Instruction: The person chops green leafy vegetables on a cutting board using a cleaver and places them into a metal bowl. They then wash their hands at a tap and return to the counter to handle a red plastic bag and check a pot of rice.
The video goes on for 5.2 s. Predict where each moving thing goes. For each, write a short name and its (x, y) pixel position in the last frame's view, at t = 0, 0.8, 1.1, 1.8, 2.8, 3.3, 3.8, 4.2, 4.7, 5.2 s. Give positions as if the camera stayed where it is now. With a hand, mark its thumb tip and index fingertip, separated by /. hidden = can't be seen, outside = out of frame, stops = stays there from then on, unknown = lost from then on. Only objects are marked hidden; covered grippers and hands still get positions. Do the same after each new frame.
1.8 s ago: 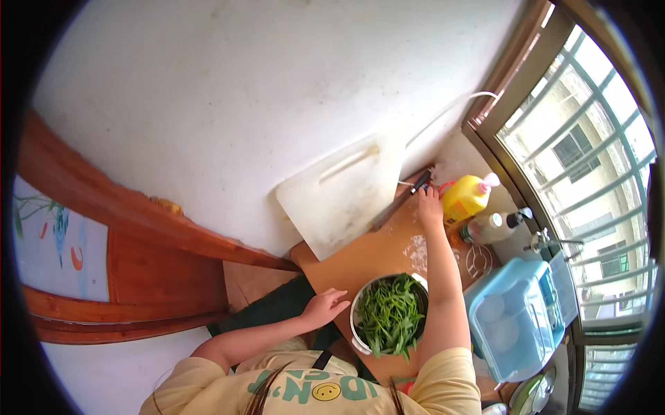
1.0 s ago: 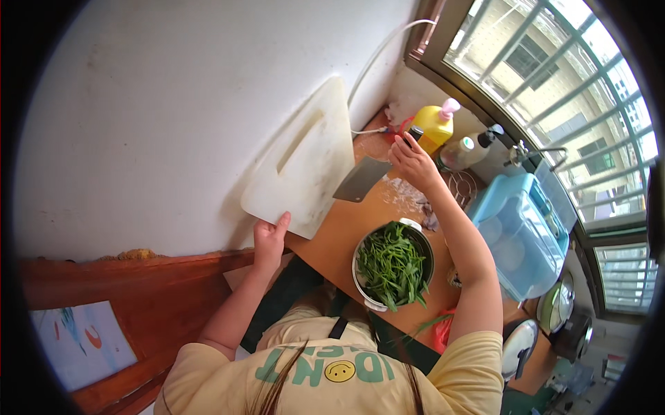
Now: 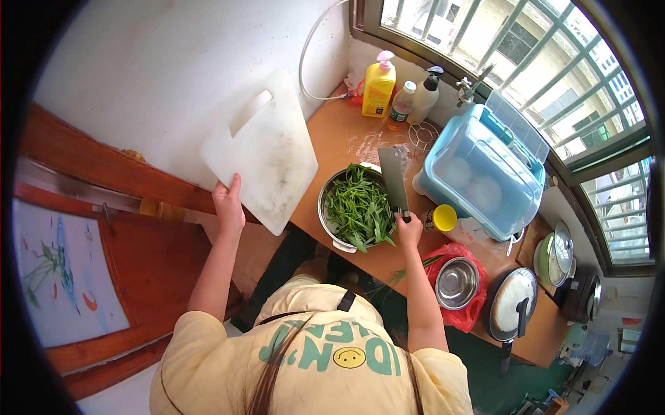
steel cleaver with black handle: (395, 184) (429, 247) (431, 250) (427, 242) (450, 248) (447, 250) (441, 248) (437, 251) (446, 249) (439, 261)
white plastic cutting board: (265, 154) (314, 178) (330, 195) stops
metal colander pot with white handles: (359, 207) (395, 267) (396, 270) (397, 263) stops
bunch of green leafy vegetables: (359, 209) (359, 209) (359, 209) (359, 209) (394, 259) (392, 261) (392, 259) (389, 259) (369, 234) (336, 202)
left hand: (236, 175)/(237, 166) (273, 180)/(275, 173) (285, 194)/(290, 191) (354, 270)/(356, 274) (424, 273)/(389, 247) (414, 267)/(373, 248) (405, 277)/(382, 248) (385, 275)/(382, 244) (356, 244)/(369, 221) (313, 194)/(342, 193)
right hand: (399, 213)/(403, 216) (431, 282)/(436, 274) (434, 286)/(440, 277) (430, 274)/(435, 272) (432, 280)/(433, 282) (431, 280)/(433, 284) (429, 281)/(431, 285) (420, 283)/(426, 283) (427, 281)/(433, 282) (420, 288)/(427, 290)

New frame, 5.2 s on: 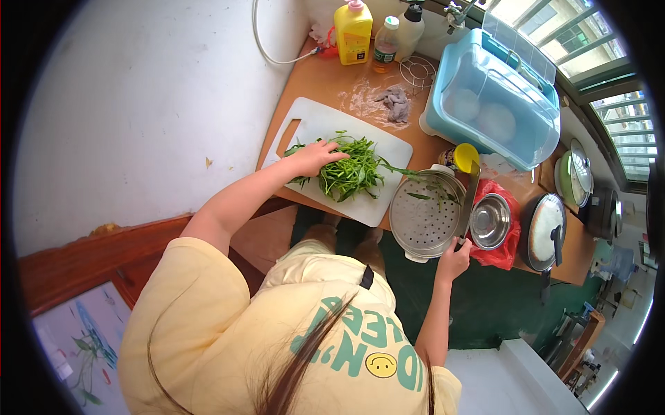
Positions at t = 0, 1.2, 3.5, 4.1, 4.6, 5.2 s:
steel cleaver with black handle: (469, 204) (358, 170) (354, 183) (336, 176) (332, 173) (337, 162)
left hand: (317, 167)/(348, 156) (322, 170)/(332, 152) (322, 168)/(331, 151) (319, 177)/(318, 150) (318, 172)/(324, 162) (315, 172)/(323, 163)
right hand: (456, 238)/(463, 238) (358, 195)/(360, 210) (349, 199)/(351, 214) (336, 198)/(339, 211) (333, 188)/(337, 202) (336, 181)/(340, 198)

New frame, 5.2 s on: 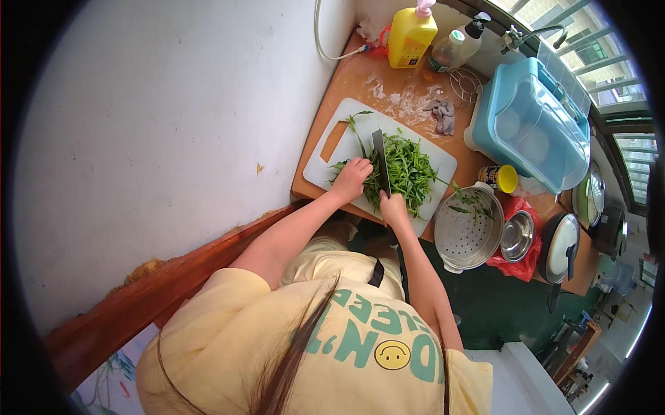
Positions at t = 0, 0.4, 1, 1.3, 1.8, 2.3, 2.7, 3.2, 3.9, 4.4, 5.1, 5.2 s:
steel cleaver with black handle: (382, 168) (382, 158) (382, 195) (382, 197) (380, 180) (451, 216) (424, 194) (419, 191) (480, 223) (485, 245) (496, 239) (493, 235)
bunch of green leafy vegetables: (396, 170) (397, 168) (394, 173) (394, 175) (398, 173) (401, 173) (398, 174) (400, 179) (467, 208) (465, 226) stops
left hand: (360, 177)/(370, 170) (366, 193)/(369, 176) (357, 184)/(364, 175) (358, 185)/(363, 179) (354, 191)/(362, 179) (385, 179)/(396, 134) (382, 184)/(387, 136) (396, 193)/(398, 151) (456, 230)/(472, 188) (445, 232)/(476, 210) (397, 225)/(391, 196) (403, 219)/(399, 191)
right hand: (380, 188)/(382, 205) (380, 177)/(384, 195) (378, 223)/(378, 238) (377, 216)/(378, 233) (380, 204)/(379, 221) (433, 231)/(428, 244) (411, 209)/(409, 223) (404, 210)/(407, 221) (453, 245)/(448, 257) (469, 265)/(468, 275) (481, 262)/(478, 272) (478, 259)/(476, 268)

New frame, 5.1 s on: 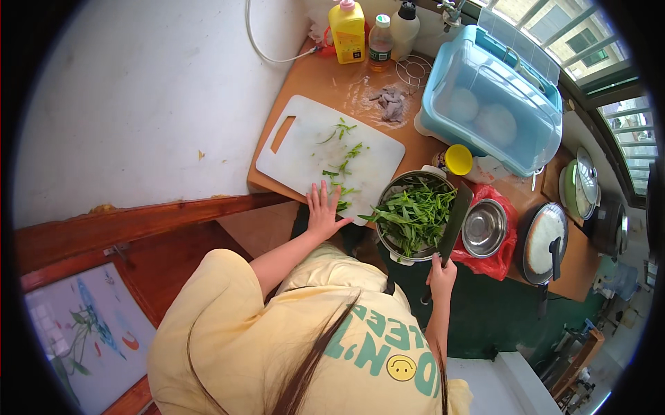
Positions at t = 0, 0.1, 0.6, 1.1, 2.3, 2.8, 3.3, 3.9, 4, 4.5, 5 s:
steel cleaver with black handle: (453, 228) (448, 223) (381, 211) (365, 206) (423, 226) (448, 246) (451, 230) (461, 231) (459, 231) (442, 223) (439, 244)
left hand: (348, 216)/(337, 185) (354, 210)/(347, 181) (360, 147)/(361, 121) (343, 173)/(353, 160) (415, 209)/(428, 196) (392, 220)/(407, 205) (421, 236)/(436, 229) (409, 219)/(415, 214) (373, 188)/(375, 183) (337, 157)/(341, 152) (370, 151)/(374, 148)
right hand: (435, 254)/(432, 265) (431, 250)/(428, 261) (371, 242)/(371, 254) (355, 226)/(342, 238) (402, 246)/(386, 257) (434, 266)/(419, 277) (443, 255)/(431, 269) (451, 259)/(441, 273) (450, 258)/(441, 272) (431, 253)/(423, 267) (425, 268)/(414, 280)

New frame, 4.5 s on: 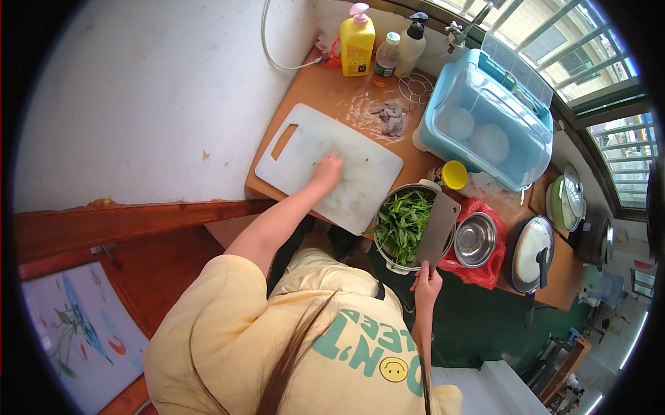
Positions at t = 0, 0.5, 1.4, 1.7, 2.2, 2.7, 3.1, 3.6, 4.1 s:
steel cleaver with black handle: (436, 233) (434, 254) (448, 259) (450, 260) (455, 256) (459, 253) (453, 235) (418, 235) (410, 229)
white plastic cutting board: (329, 168) (329, 168) (329, 168) (329, 168) (329, 168) (329, 168) (329, 168) (333, 168) (327, 151)
left hand: (335, 168)/(339, 163) (367, 163)/(371, 161) (391, 259)/(394, 258) (379, 240)/(380, 239) (427, 219)/(434, 212) (409, 214)/(420, 203) (291, 174)/(290, 165) (277, 138)/(275, 132) (272, 117)/(268, 114)
right hand: (426, 262)/(418, 275) (420, 276)/(410, 288) (436, 282)/(426, 293) (438, 283)/(428, 294) unknown

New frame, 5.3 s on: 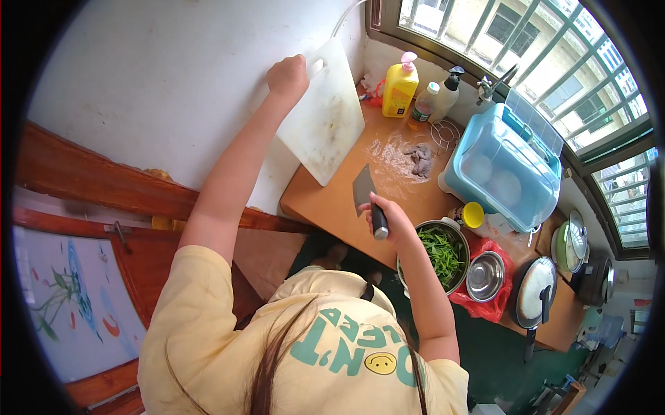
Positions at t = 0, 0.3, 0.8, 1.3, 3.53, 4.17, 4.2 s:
steel cleaver with black handle: (369, 199) (350, 169) (315, 140) (329, 140) (359, 151) (325, 195) (318, 202)
white plastic cutting board: (320, 116) (318, 109) (312, 101) stops
small gray rag: (420, 160) (420, 160) (420, 160) (420, 147) (392, 169) (391, 144) (385, 142)
left hand: (298, 72)/(297, 71) (305, 70)/(304, 63) (304, 138)/(306, 127) (316, 127)/(319, 118) (373, 114)/(364, 104) (307, 203)/(304, 194) (300, 211)/(297, 203)
right hand: (371, 194)/(363, 207) (349, 151)/(342, 163) (321, 137)/(319, 144) (403, 146)/(410, 149) (393, 173)/(393, 162) (393, 140)/(394, 131) (387, 144)/(387, 133)

